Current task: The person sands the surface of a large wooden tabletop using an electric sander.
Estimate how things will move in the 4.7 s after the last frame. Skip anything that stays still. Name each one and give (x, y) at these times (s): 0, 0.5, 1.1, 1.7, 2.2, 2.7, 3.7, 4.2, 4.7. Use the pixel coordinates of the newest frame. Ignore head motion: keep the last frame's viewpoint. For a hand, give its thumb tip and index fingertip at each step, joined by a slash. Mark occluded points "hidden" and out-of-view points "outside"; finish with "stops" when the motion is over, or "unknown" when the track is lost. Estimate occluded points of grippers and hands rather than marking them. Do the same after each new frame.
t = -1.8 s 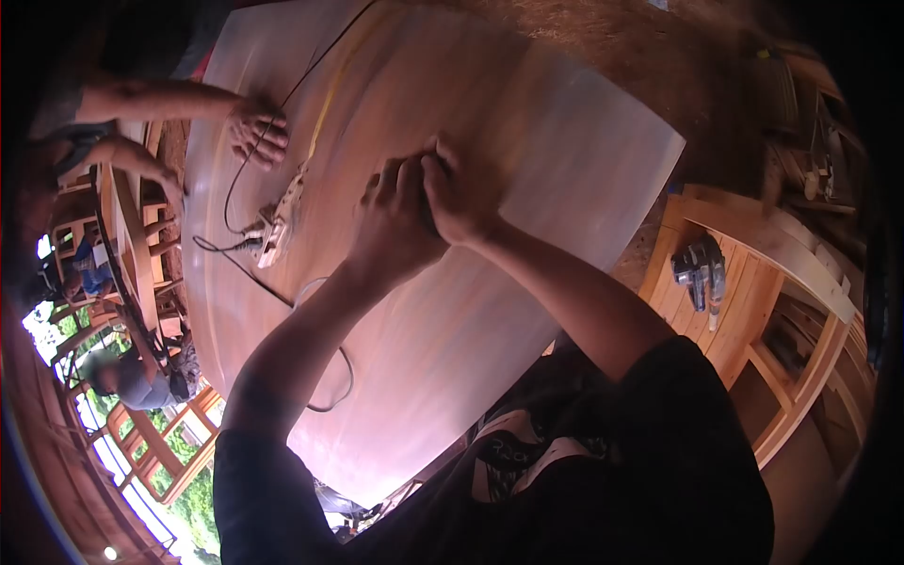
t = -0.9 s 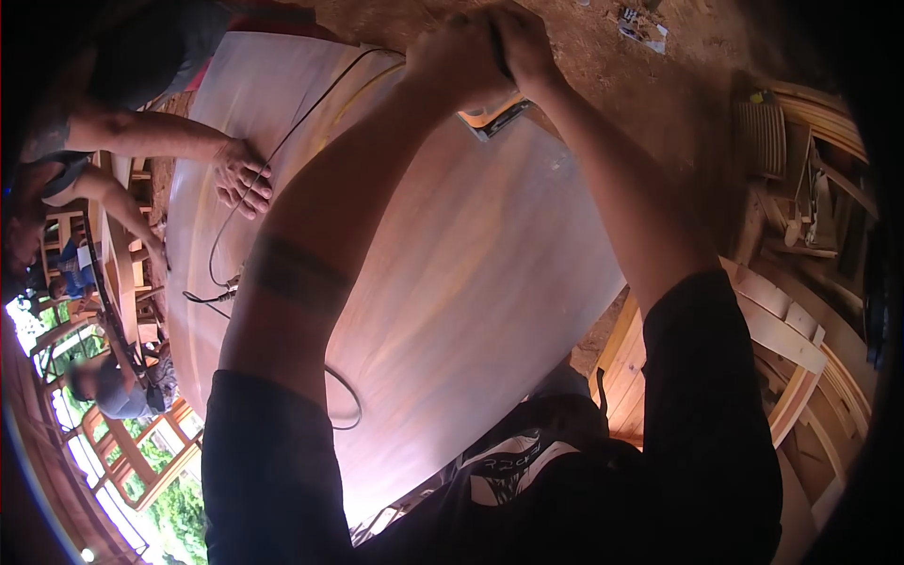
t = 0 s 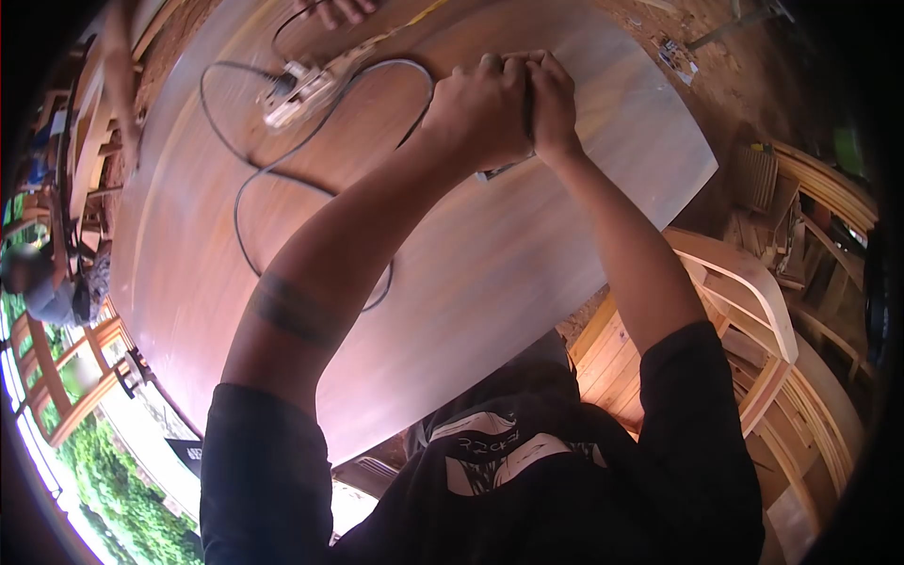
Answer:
orange and black electric sander: (520, 124) (304, 300) (221, 338) (379, 130) outside outside (396, 45) (276, 153) (208, 270)
left hand: (516, 123)/(511, 69) (323, 302)/(288, 253) (244, 339)/(210, 307) (395, 131)/(388, 71) (561, 3)/outside outside (403, 41)/outside (277, 155)/(255, 104) (214, 267)/(188, 234)
right hand: (529, 61)/(509, 60) (288, 259)/(282, 257) (202, 313)/(204, 308) (378, 78)/(371, 77) outside outside outside (255, 101)/(256, 102) (181, 239)/(184, 238)

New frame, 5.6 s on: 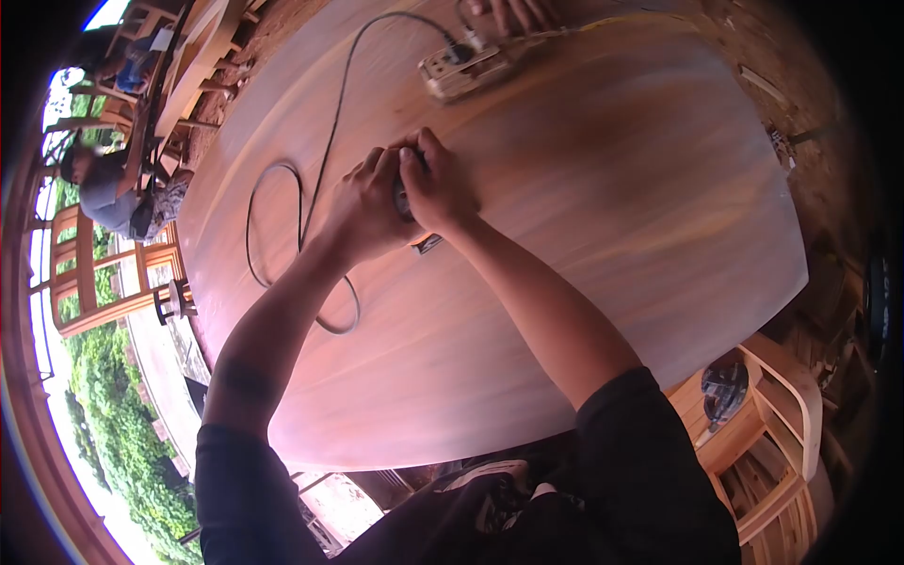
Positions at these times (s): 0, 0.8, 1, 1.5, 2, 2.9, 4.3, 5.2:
orange and black electric sander: (407, 202) (707, 61) (734, 61) (728, 84) (530, 150) (308, 320) (760, 102) (585, 257)
left hand: (427, 212)/(413, 147) (718, 67)/(728, 29) (753, 67)/(752, 40) (738, 90)/(735, 54) (544, 160)/(530, 99) (327, 330)/(300, 288) (771, 106)/(766, 68) (594, 268)/(598, 204)
right hand: (402, 150)/(398, 147) (716, 27)/(707, 25) (743, 29)/(731, 26) (736, 43)/(726, 44) (533, 90)/(531, 92) (295, 290)/(299, 281) (769, 66)/(761, 66) (600, 190)/(596, 192)

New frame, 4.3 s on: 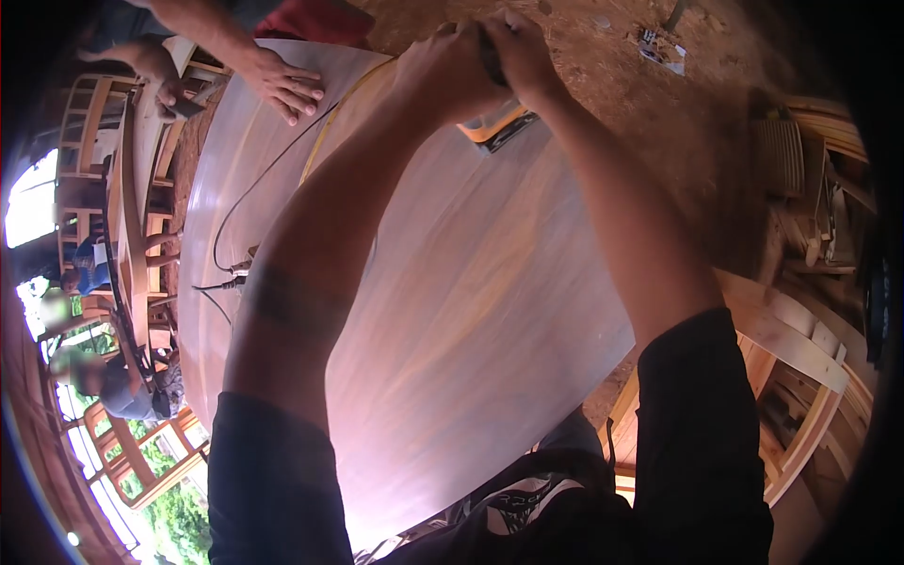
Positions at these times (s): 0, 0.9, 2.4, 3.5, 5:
orange and black electric sander: (493, 92) (356, 412) (456, 309) (585, 299) (420, 529)
left hand: (499, 89)/(471, 38) (363, 419)/(331, 387) (475, 315)/(445, 252) (588, 306)/(583, 251) (436, 530)/(419, 518)
right hand: (482, 23)/(478, 34) (328, 377)/(334, 371) (436, 244)/(442, 239) (594, 223)/(587, 228) (421, 516)/(418, 510)

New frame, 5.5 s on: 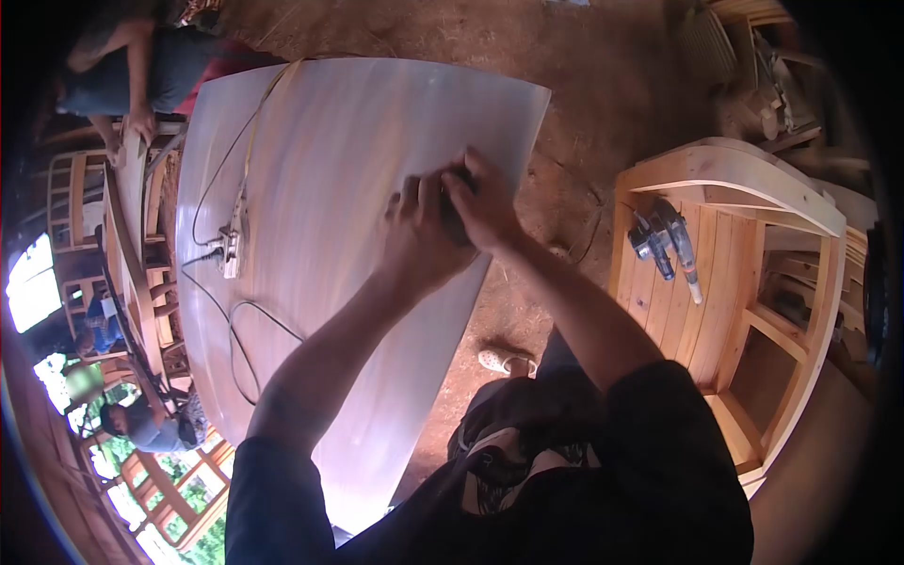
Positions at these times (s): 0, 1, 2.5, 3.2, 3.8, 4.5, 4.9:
orange and black electric sander: (453, 215) (428, 80) (349, 512) (300, 407) (320, 146) (296, 385) (298, 472)
left hand: (473, 230)/(449, 175) (440, 74)/(411, 40) (357, 511)/(334, 507) (306, 411)/(283, 392) (331, 147)/(307, 117) (309, 369)/(304, 361) (307, 461)/(299, 456)
right hand: (443, 174)/(447, 172) (408, 27)/(407, 31) (341, 513)/(339, 505) (484, 165)/(504, 122) (392, 112)/(401, 73) (270, 392)/(275, 378) (282, 477)/(282, 470)

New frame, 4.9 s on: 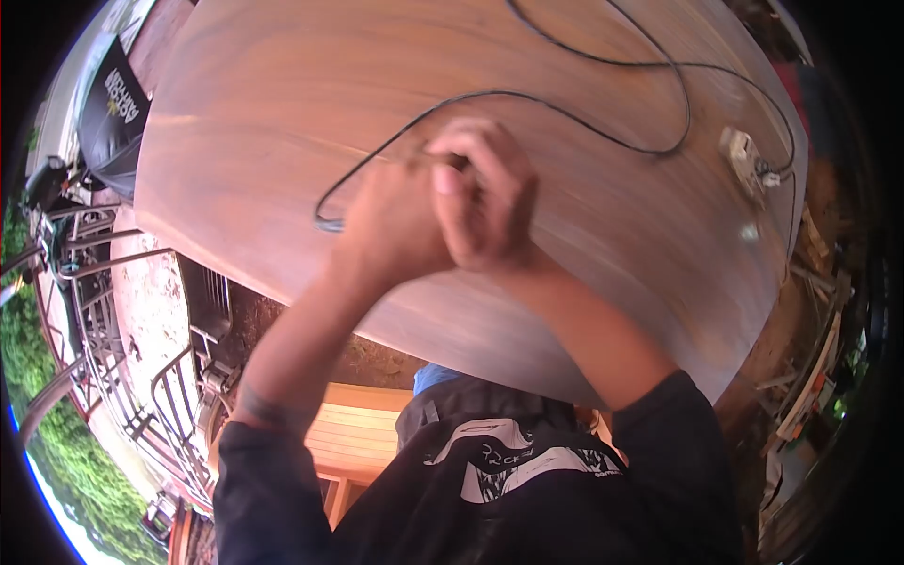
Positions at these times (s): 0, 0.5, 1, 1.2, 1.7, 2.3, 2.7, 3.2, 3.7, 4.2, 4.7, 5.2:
orange and black electric sander: (431, 198) (310, 179) (672, 319) (720, 345) (729, 342) (499, 170) (309, 186) (621, 290) (666, 384) (548, 337) (227, 205) (561, 357)
left hand: (467, 224)/(466, 185) (300, 212)/(309, 176) (664, 345)/(668, 323) (710, 372)/(715, 356) (724, 367)/(732, 355) (528, 189)/(531, 159) (339, 182)/(328, 148) (641, 327)/(644, 310) (669, 429)/(686, 412) (570, 366)/(574, 324) (248, 203)/(212, 174) (546, 359)/(557, 329)
right hand: (439, 168)/(443, 149) (243, 163)/(265, 146) (705, 330)/(702, 314) (748, 363)/(742, 340) (760, 358)/(753, 338) (542, 102)/(532, 90) (280, 113)/(300, 108) (649, 241)/(643, 206) (698, 399)/(695, 377) (585, 358)/(593, 360) (213, 247)/(245, 217) (521, 407)/(528, 369)

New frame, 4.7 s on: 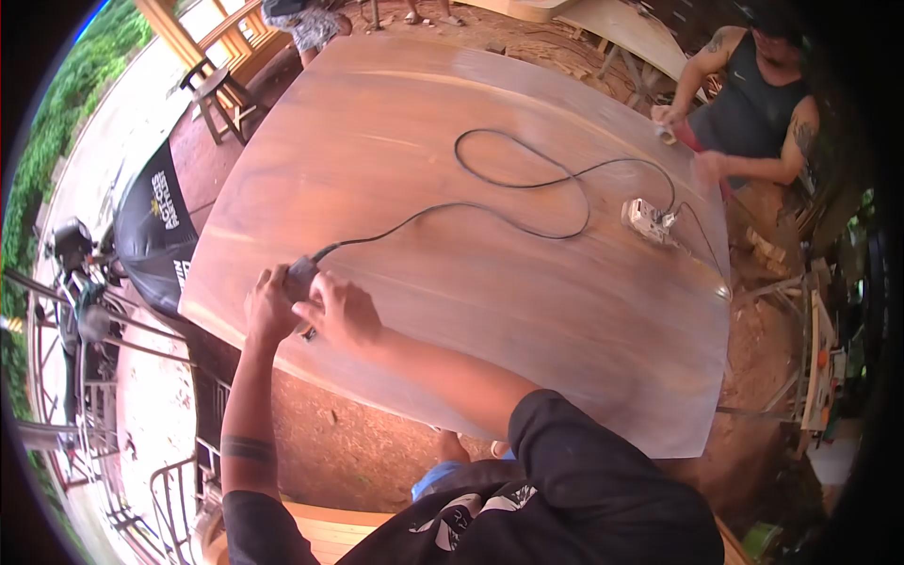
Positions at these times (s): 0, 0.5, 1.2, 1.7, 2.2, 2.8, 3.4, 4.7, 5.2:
orange and black electric sander: (302, 290) (528, 387) (529, 383) (239, 302) (165, 310) (292, 356) (618, 443) (267, 370) (170, 319)
left hand: (313, 294)/(288, 272) (522, 402)/(524, 377) (563, 404)/(566, 388) (265, 314)/(262, 298) (173, 314)/(163, 295) (309, 374)/(302, 346) (596, 471)/(605, 455) (299, 382)/(292, 358) (182, 324)/(169, 304)
right hand: (297, 308)/(318, 296) (501, 408)/(502, 385) (530, 393)/(530, 374) (221, 305)/(226, 293) (136, 307)/(142, 297) (255, 360)/(263, 348) (627, 454)/(630, 440) (252, 373)/(254, 358) (144, 314)/(152, 305)

